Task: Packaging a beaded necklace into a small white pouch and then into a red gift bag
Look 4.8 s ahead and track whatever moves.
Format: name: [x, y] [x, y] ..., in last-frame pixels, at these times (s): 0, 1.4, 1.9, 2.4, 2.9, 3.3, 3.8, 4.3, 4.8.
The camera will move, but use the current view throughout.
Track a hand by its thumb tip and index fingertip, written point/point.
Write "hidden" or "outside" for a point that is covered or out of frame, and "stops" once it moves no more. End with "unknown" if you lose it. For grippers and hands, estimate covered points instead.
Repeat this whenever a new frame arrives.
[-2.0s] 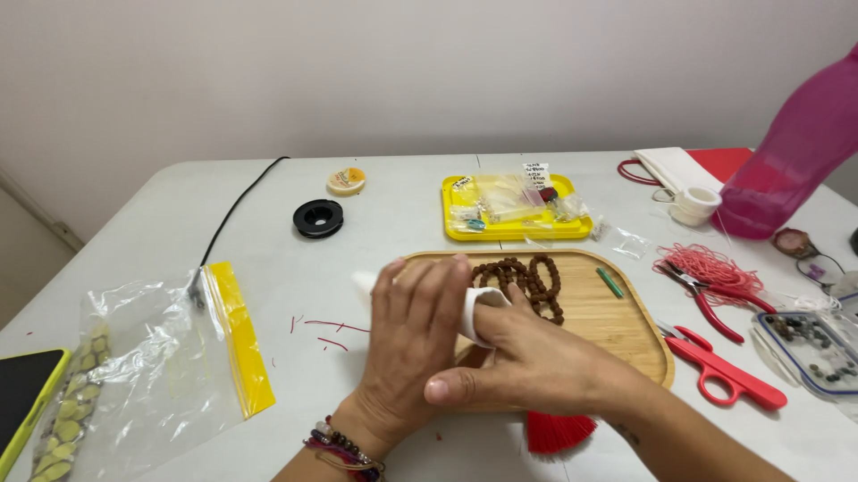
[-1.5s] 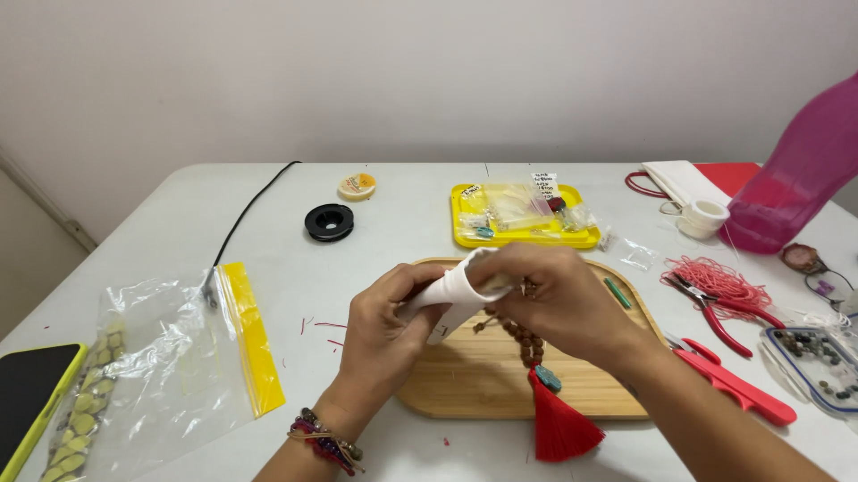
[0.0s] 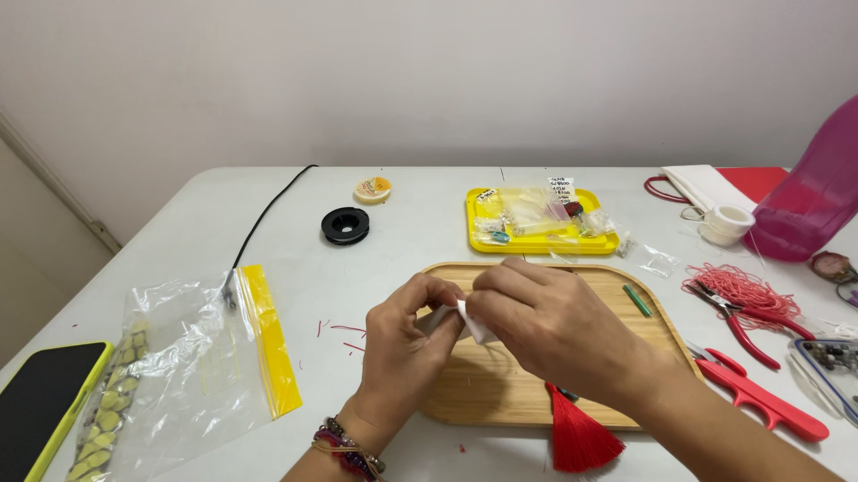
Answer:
white drawstring pouch: [456, 321] [446, 354] [441, 309] [458, 307] [472, 316] [470, 330] [472, 341] stops
brown beaded necklace with red tassel: [563, 399] [563, 399] [563, 399] [563, 399] [564, 335] [550, 333] [593, 351] [675, 328] [639, 319]
left hand: [457, 312]/[455, 310] [437, 295]/[453, 256] [415, 264]/[409, 283] [448, 332]/[463, 310] [449, 352]/[468, 340] [481, 362]/[472, 364] [563, 337]/[527, 248] [658, 299]/[612, 213] [614, 297]/[600, 269]
right hand: [480, 301]/[480, 313] [497, 328]/[485, 296] [476, 315]/[482, 310] [500, 325]/[493, 319] [556, 312]/[582, 288] [589, 341]/[577, 323] [617, 320]/[587, 288] [612, 259]/[579, 253] [612, 283]/[616, 247]

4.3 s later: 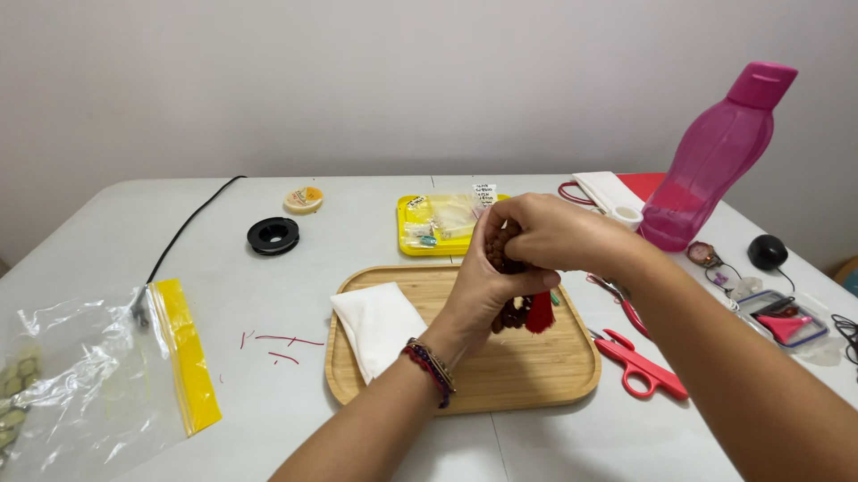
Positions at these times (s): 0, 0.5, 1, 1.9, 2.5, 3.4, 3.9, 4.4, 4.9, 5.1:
white drawstring pouch: [381, 328] [381, 328] [381, 328] [381, 328] [381, 328] [379, 317] [425, 310] [455, 316] [425, 289] [417, 247]
brown beaded necklace with red tassel: [515, 288] [500, 287] [511, 295] [498, 310] [493, 328] [445, 407] [474, 417] [501, 435] [493, 317] [504, 251]
left hand: [557, 283]/[519, 209] [525, 285]/[513, 261] [515, 276]/[542, 254] [498, 283]/[528, 279] [518, 271]/[500, 223] [421, 373]/[436, 345] [456, 380]/[474, 349] [494, 403]/[509, 373] [466, 323]/[490, 303] [483, 277]/[492, 271]
right hand: [519, 250]/[493, 247] [520, 272]/[524, 240] [525, 283]/[524, 260] [513, 293]/[490, 266] [507, 315]/[490, 305] [461, 418]/[438, 390] [475, 391]/[458, 361] [477, 391]/[478, 334] [501, 320]/[496, 287] [491, 263]/[492, 234]

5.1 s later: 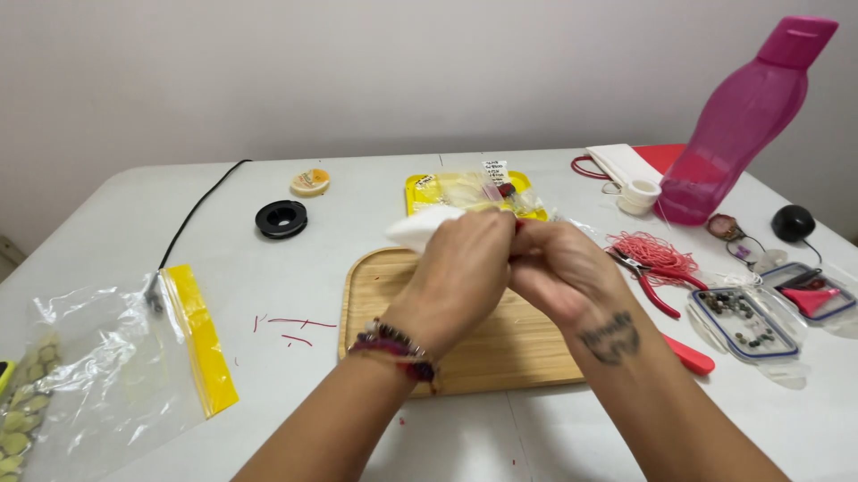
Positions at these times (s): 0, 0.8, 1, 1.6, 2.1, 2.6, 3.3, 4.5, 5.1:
white drawstring pouch: [426, 229] [473, 276] [484, 263] [464, 292] [486, 323] [478, 337] [454, 336] [475, 336] [481, 331]
brown beaded necklace with red tassel: [517, 228] [504, 234] [500, 236] hidden hidden hidden hidden hidden hidden
left hand: [495, 258]/[503, 252] [470, 229]/[523, 229] [454, 218]/[511, 221] [484, 267]/[503, 254] [466, 266]/[506, 268] [465, 318]/[455, 329] [416, 306]/[431, 306] [450, 296]/[445, 298] [457, 284]/[461, 286]
right hand: [502, 244]/[503, 215] [496, 239]/[501, 238] [504, 277]/[492, 207] [515, 276]/[508, 270] [503, 293]/[506, 299] [497, 345]/[498, 351] [507, 334]/[483, 327] [449, 299]/[435, 268] [479, 273]/[470, 296]

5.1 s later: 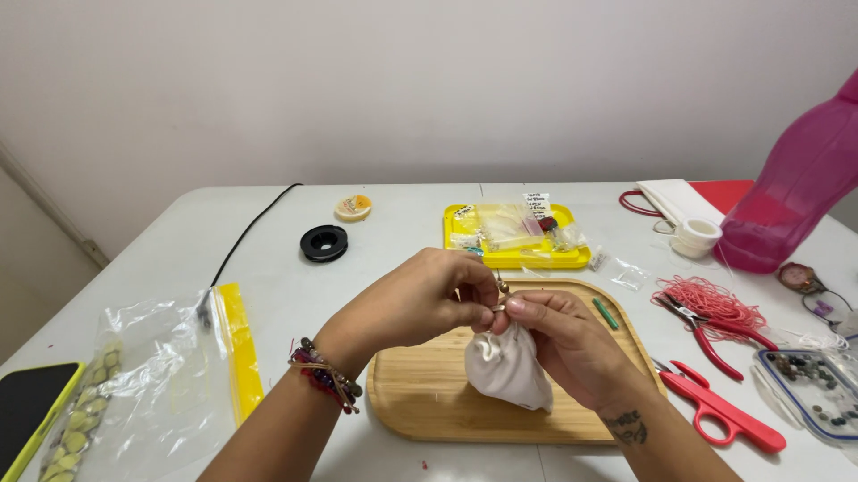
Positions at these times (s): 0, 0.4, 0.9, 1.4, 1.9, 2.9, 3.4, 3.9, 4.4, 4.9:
white drawstring pouch: [507, 367] [514, 358] [517, 356] [518, 357] [513, 355] [520, 364] [519, 367] [522, 369] [485, 359] [466, 388]
left hand: [484, 316]/[488, 319] [512, 295]/[508, 293] [520, 286]/[516, 275] [518, 287]/[524, 282] [516, 314]/[521, 294] [526, 308]/[533, 305] [542, 308]/[531, 319] [542, 305]/[543, 313] [492, 306]/[492, 311] [506, 342]/[498, 314]
right hand: [508, 305]/[498, 329] [528, 291]/[540, 283] [535, 303]/[539, 288] [540, 307]/[536, 281] [544, 310]/[546, 298] [564, 287]/[560, 281] [562, 287]/[560, 280] [605, 267]/[604, 262] [585, 308]/[588, 299] [536, 333]/[551, 312]

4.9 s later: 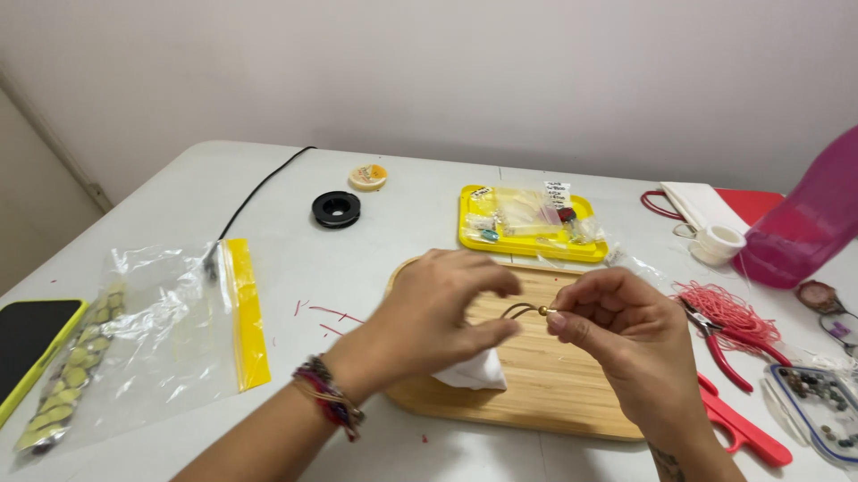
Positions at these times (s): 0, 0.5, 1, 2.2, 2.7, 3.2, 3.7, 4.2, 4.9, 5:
white drawstring pouch: [472, 368] [487, 371] [450, 375] [543, 312] [548, 332] [559, 349] [559, 364] [538, 338] [559, 324] [560, 323]
left hand: [519, 326]/[513, 298] [494, 372]/[476, 359] [413, 418]/[425, 375] [559, 268]/[584, 233] [577, 282]/[611, 256] [556, 281]/[554, 288] [547, 313]/[576, 301] [573, 282]/[564, 273] [546, 292]/[551, 282] [552, 284]/[555, 279]
right hand: [549, 321]/[568, 301] [585, 315]/[618, 278] [543, 362]/[529, 333] [575, 276]/[586, 246] [581, 294]/[582, 296] [602, 302]/[571, 291] [568, 335]/[577, 330] [581, 286]/[564, 281] [579, 285]/[570, 285] [574, 297]/[565, 283]

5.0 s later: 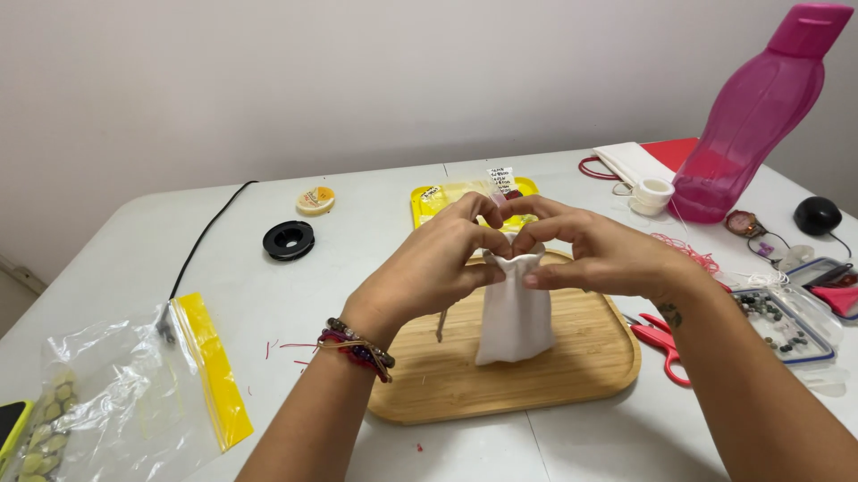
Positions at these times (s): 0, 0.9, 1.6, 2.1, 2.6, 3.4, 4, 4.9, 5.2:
white drawstring pouch: [515, 311] [506, 300] [515, 310] [514, 305] [490, 340] [489, 332] [485, 316] stops
white drawstring pouch: [633, 163] [633, 163] [633, 163] [633, 163] [633, 163] [625, 153] [600, 136] [578, 214] [578, 214]
red gift bag: [666, 153] [666, 153] [666, 153] [666, 153] [666, 153] [666, 153] [666, 153] [648, 154] [599, 81]
left hand: [499, 276]/[502, 270] [494, 264]/[518, 208] [478, 260]/[477, 273] [454, 219]/[484, 244] [455, 266]/[459, 273] [458, 326]/[484, 253] [531, 398]/[521, 333] [517, 331]/[518, 335] [519, 325]/[522, 325]
right hand: [522, 284]/[511, 272] [494, 303]/[518, 195] [487, 266]/[482, 266] [512, 268]/[501, 269] [525, 228]/[520, 232] [629, 186]/[632, 179] [612, 163]/[608, 151] [608, 169]/[600, 172] [612, 85]/[607, 79]

